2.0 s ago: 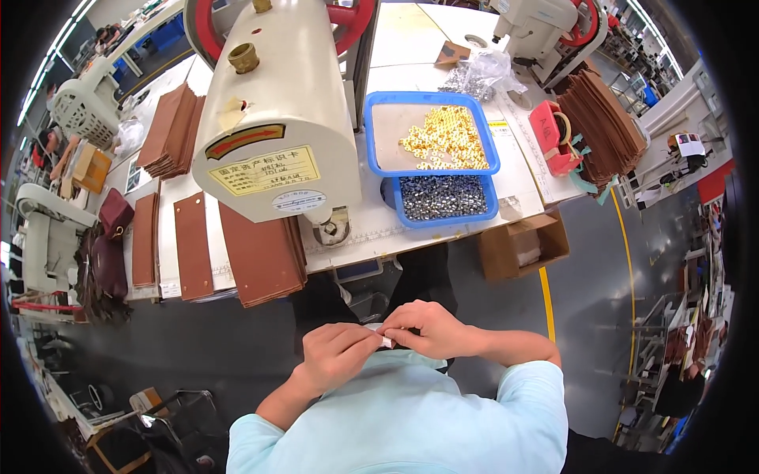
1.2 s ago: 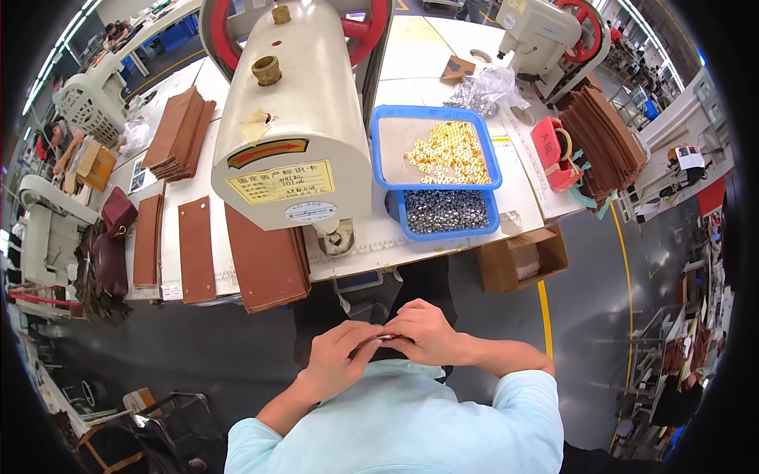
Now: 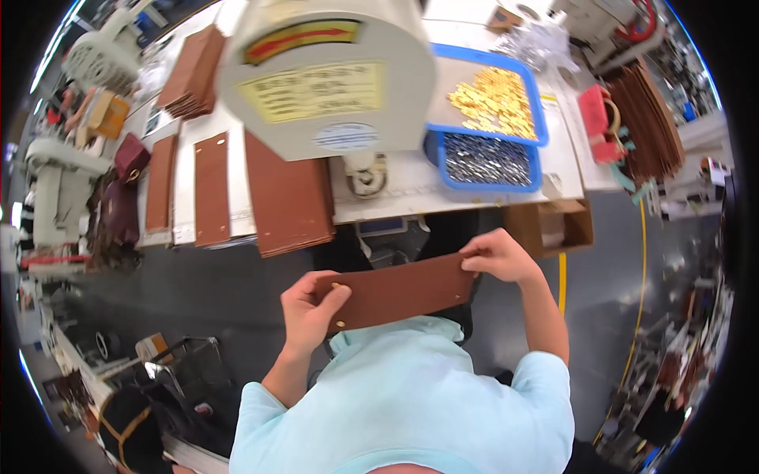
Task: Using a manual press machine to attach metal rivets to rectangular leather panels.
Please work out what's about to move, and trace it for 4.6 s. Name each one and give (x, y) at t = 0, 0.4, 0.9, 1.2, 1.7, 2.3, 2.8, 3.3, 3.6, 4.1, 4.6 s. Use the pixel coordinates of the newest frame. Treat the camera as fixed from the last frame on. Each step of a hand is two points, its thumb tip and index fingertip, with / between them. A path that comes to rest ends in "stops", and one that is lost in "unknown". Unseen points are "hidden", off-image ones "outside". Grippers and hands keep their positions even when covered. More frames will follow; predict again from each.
brown leather panel: (397, 292) (336, 301) (218, 175) stops
brown leather panel: (287, 193) (287, 193) (287, 193) (287, 193) (299, 189) (196, 266) (416, 267) (416, 281) (424, 268) (427, 296) (415, 289)
left hand: (349, 287)/(347, 278) (257, 318)/(254, 303) (207, 218)/(186, 216) (290, 180)/(255, 157) (299, 173)/(260, 142) (178, 282)/(161, 269) (400, 273)/(403, 238) (405, 277)/(413, 245) (410, 278)/(412, 254) (413, 288)/(417, 277) (409, 303)/(412, 299)
right hand: (467, 272)/(461, 262) (455, 286)/(437, 259) (453, 251)/(445, 238) (515, 147)/(516, 141) (486, 116)/(489, 113) (516, 149)/(516, 140) (436, 270)/(436, 259) (425, 260)/(431, 253) (424, 266)/(431, 258) (485, 168)/(485, 163) (449, 263)/(444, 254)

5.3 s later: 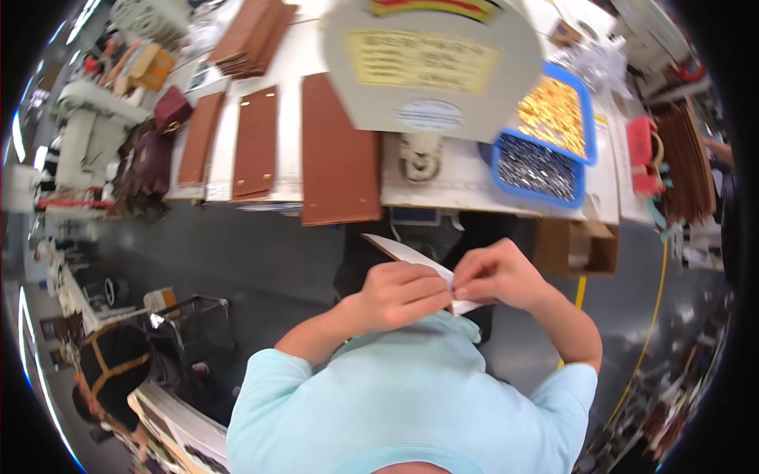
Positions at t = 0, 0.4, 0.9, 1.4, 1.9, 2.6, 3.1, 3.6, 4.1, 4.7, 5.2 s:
brown leather panel: (421, 268) (409, 261) (457, 294) (430, 277) (448, 263) (442, 258) (437, 266) (442, 267) (453, 270) (445, 275) (437, 277)
left hand: (437, 299)/(446, 293) (444, 291)/(440, 289) (444, 296)/(450, 286) (448, 296)/(449, 263) (433, 270)/(457, 232) (422, 253)/(419, 210) (435, 259)/(445, 234) (437, 272)/(441, 256) (429, 280)/(433, 279) (438, 282)/(441, 281) (435, 279)/(440, 273)
right hand: (460, 294)/(457, 286) (456, 291)/(455, 283) (453, 303)/(457, 287) (438, 287)/(441, 277) (527, 129)/(529, 118) (514, 163)/(512, 153) (448, 250)/(449, 242) (504, 186)/(503, 175) (526, 164)/(526, 157) (454, 273)/(444, 265) (452, 289)/(450, 266)

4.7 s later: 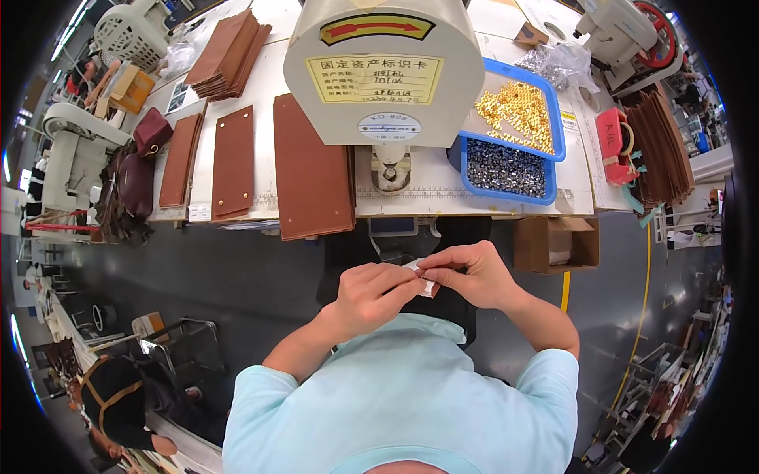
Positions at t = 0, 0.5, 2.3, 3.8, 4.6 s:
brown leather panel: (421, 277) (413, 281) (409, 272) (425, 276) (425, 262)
left hand: (415, 286)/(417, 284) (412, 283)/(416, 276) (415, 280)/(410, 263) (412, 260)/(410, 250) (409, 232)/(411, 217)
right hand: (429, 275)/(419, 268) (429, 290)/(425, 268) (413, 270)/(420, 260) (485, 114)/(489, 102) (435, 229)/(443, 217)

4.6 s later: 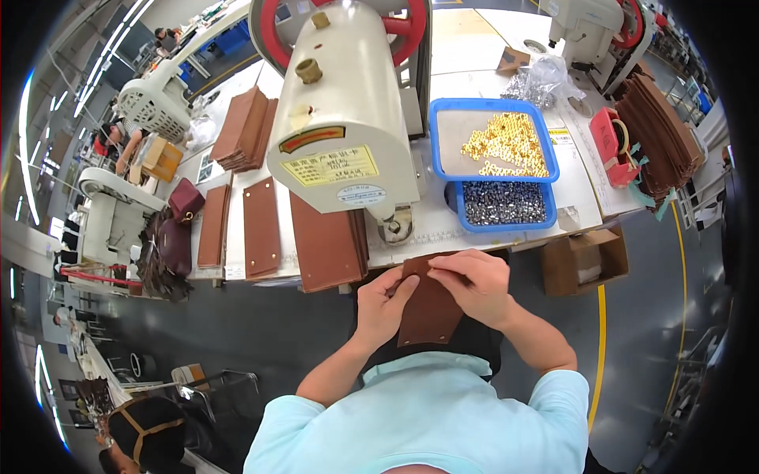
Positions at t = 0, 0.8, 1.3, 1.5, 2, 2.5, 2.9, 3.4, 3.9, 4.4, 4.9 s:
brown leather panel: (429, 303) (427, 312) (438, 326) (438, 329) (443, 323) (437, 334) (435, 334) (436, 332) (431, 324) (427, 315) (439, 305)
left hand: (414, 279)/(416, 265) (422, 302)/(423, 287) (428, 314)/(426, 306) (427, 318)/(426, 312) (427, 326)/(421, 323) (427, 342)/(422, 339) (426, 335)/(419, 335) (426, 333)/(422, 332) (434, 330)/(433, 317) (436, 324)/(436, 308) (430, 314)/(436, 287)
right hand: (433, 273)/(437, 262) (434, 287)/(433, 277) (487, 211)/(485, 209) (490, 208)/(487, 205) (441, 313)/(435, 298) (439, 335)/(431, 317) (438, 336)/(435, 330) (443, 342)/(435, 330) (439, 328)/(436, 319) (435, 316)/(434, 309) (490, 165)/(491, 153)

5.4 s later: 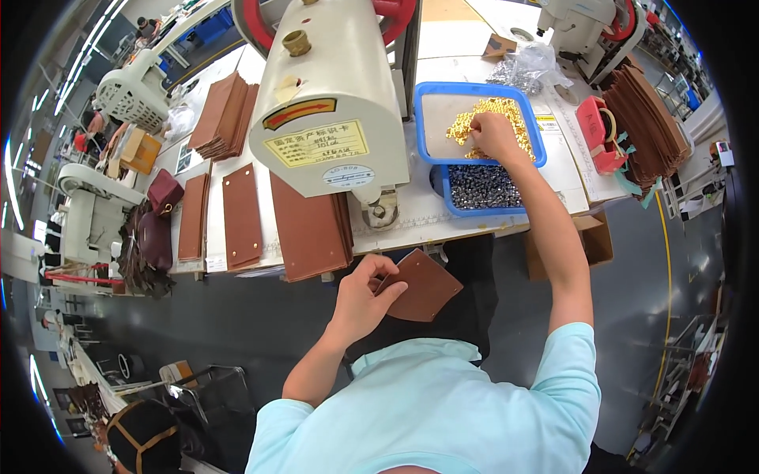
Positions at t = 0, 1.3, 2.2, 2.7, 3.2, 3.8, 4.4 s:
brown leather panel: (417, 287) (411, 298) (431, 293) (421, 298) stops
left hand: (400, 286)/(400, 268) (408, 282)/(419, 267) (415, 314)/(413, 311) (415, 313)/(403, 318) (412, 316)/(413, 313) (413, 320)/(417, 318) (418, 317)/(418, 311)
right hand: (473, 130)/(474, 128) (423, 272)/(419, 248) (470, 188)/(465, 184) (436, 294)/(427, 291) (434, 301)/(426, 295) (432, 306)/(425, 299) (436, 308)/(432, 303)

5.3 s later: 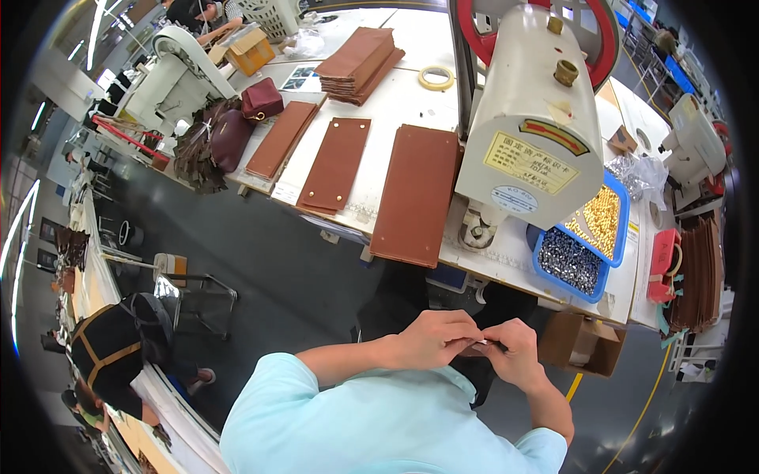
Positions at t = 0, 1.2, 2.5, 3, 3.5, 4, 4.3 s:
brown leather panel: (334, 165) (436, 331) (334, 162) stops
brown leather panel: (415, 194) (415, 194) (415, 194) (416, 194) (333, 155) (455, 304) (470, 317)
left hand: (472, 345)/(481, 334) (387, 302)/(391, 299) (406, 202)/(386, 173) (410, 194)/(391, 162) (302, 181)/(289, 166) (431, 300)/(445, 273) (462, 313)/(481, 291)
right hand: (476, 347)/(479, 336) (502, 345)/(500, 327) (583, 220)/(584, 220) (585, 224)/(587, 220) (570, 263)/(572, 257) (503, 341)/(509, 338) (486, 311)/(490, 307)

